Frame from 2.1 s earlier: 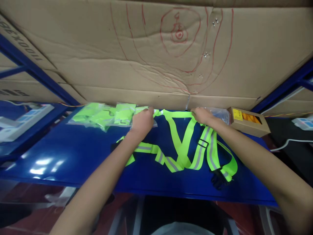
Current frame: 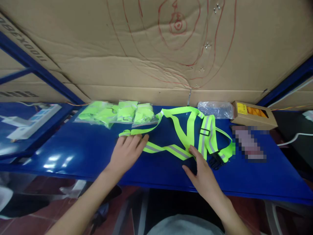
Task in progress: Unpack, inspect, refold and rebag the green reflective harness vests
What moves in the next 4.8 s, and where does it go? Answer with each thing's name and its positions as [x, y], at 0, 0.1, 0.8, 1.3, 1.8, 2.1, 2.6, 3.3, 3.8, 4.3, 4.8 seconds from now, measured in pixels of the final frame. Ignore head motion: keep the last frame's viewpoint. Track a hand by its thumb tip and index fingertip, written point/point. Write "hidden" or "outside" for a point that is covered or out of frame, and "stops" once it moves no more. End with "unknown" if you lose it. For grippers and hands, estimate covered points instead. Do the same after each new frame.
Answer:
left hand: [138, 144]/[148, 137] [137, 146]/[147, 140] [131, 167]/[139, 166] [129, 168]/[141, 157] [126, 152]/[128, 150] [121, 151]/[127, 146] [118, 145]/[126, 143] [145, 159]/[154, 146] [119, 162]/[124, 157] [114, 156]/[118, 154] [122, 161]/[125, 156]
right hand: [186, 165]/[189, 146] [187, 163]/[191, 145] [190, 160]/[189, 146] [191, 160]/[187, 148] [190, 161]/[186, 150] [189, 161]/[185, 151] [189, 161]/[185, 152] [198, 163]/[192, 149] [196, 163]/[188, 148] [195, 163]/[188, 148] [192, 161]/[187, 159]

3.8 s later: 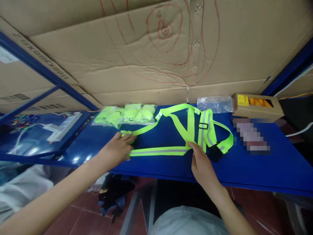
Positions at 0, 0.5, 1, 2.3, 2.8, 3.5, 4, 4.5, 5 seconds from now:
green reflective harness vest: [185, 134] [184, 134] [185, 135] [180, 137] [181, 138] [179, 133] [179, 140] [180, 138] [179, 137]
left hand: [126, 156]/[130, 152] [121, 151]/[124, 149] [129, 155]/[132, 152] [133, 152]/[137, 146] [173, 165]/[177, 149] [184, 143]/[187, 139] [191, 125]/[194, 118] [190, 118]/[191, 111] [205, 147]/[210, 138]
right hand: [194, 156]/[186, 143] [194, 156]/[187, 143] [190, 154]/[186, 153] [200, 147]/[186, 140] [220, 150]/[218, 138] [239, 150]/[231, 143] [211, 116]/[206, 120] [221, 186]/[209, 188] [241, 168]/[227, 158]

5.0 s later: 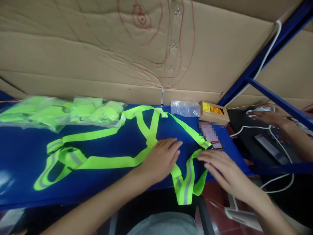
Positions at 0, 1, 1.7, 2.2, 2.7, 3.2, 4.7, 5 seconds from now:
green reflective harness vest: [152, 141] [146, 130] [146, 126] [149, 124] [149, 125] [149, 129] [148, 135] [148, 133]
left hand: [178, 150]/[182, 141] [168, 135]/[169, 126] [171, 140]/[173, 132] [180, 155]/[184, 146] [172, 150]/[185, 144] [183, 154]/[187, 147] [184, 155]/[184, 151] [182, 157]/[185, 145]
right hand: [206, 167]/[196, 159] [203, 163]/[198, 162] [185, 177]/[183, 179] [190, 176]/[184, 179] [183, 172]/[179, 173] [192, 179]/[187, 169] [210, 167]/[211, 167] [219, 169]/[223, 168]

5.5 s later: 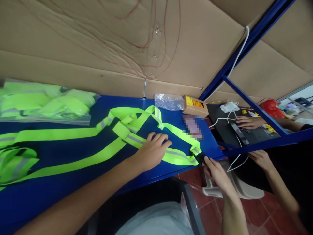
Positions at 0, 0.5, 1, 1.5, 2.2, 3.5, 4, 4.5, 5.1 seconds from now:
green reflective harness vest: [123, 132] [124, 132] [124, 126] [130, 138] [125, 143] [132, 144] [128, 132] [132, 142] [127, 132]
left hand: [163, 148]/[170, 145] [171, 156]/[174, 148] [154, 126]/[157, 129] [149, 122]/[153, 124] [144, 101]/[146, 102] [163, 129]/[162, 131] [164, 138]/[163, 132] [144, 113]/[154, 109] [134, 97]/[142, 98]
right hand: [204, 156]/[203, 166] [191, 147]/[190, 142] [179, 141]/[177, 136] [185, 138]/[180, 136] [182, 145]/[183, 138] [181, 146]/[180, 140] [185, 145]/[181, 142] [189, 145]/[186, 142] [191, 146]/[189, 143]

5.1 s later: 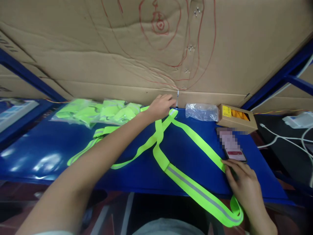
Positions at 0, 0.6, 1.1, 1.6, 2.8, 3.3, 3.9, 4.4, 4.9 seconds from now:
green reflective harness vest: [159, 138] [159, 142] [161, 135] [161, 137] [163, 135] [164, 135] [171, 148] [173, 148] [166, 134]
left hand: [167, 108]/[174, 108] [166, 125]/[171, 121] [156, 115]/[159, 109] [141, 105]/[145, 101] [132, 120]/[129, 122] [148, 129]/[149, 121] [192, 132]/[190, 123] [190, 130]/[190, 121] [198, 137]/[195, 123]
right hand: [226, 168]/[223, 162] [211, 153]/[207, 146] [174, 118]/[176, 114] [178, 114]/[176, 111] [151, 117]/[148, 111] [151, 112]/[145, 107] [201, 159]/[188, 151] [198, 177]/[193, 157] [204, 150]/[200, 137]

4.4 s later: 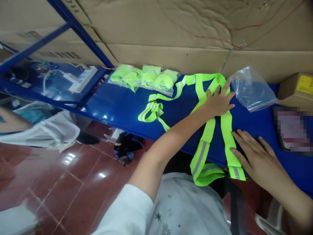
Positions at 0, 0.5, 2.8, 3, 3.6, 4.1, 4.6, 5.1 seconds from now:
green reflective harness vest: [208, 121] [203, 105] [198, 98] [198, 99] [198, 103] [198, 102] [198, 105] [197, 105]
left hand: [234, 104]/[235, 94] [248, 111]/[246, 96] [161, 80]/[161, 72] [169, 96]/[167, 86] [167, 96]/[167, 92] [159, 88]/[155, 84] unknown
right hand: [235, 152]/[233, 132] [249, 128]/[247, 114] [294, 163]/[290, 144] [302, 148]/[294, 130] [189, 83]/[180, 76] [187, 82]/[183, 74] [185, 82]/[182, 75] [182, 84]/[179, 78]

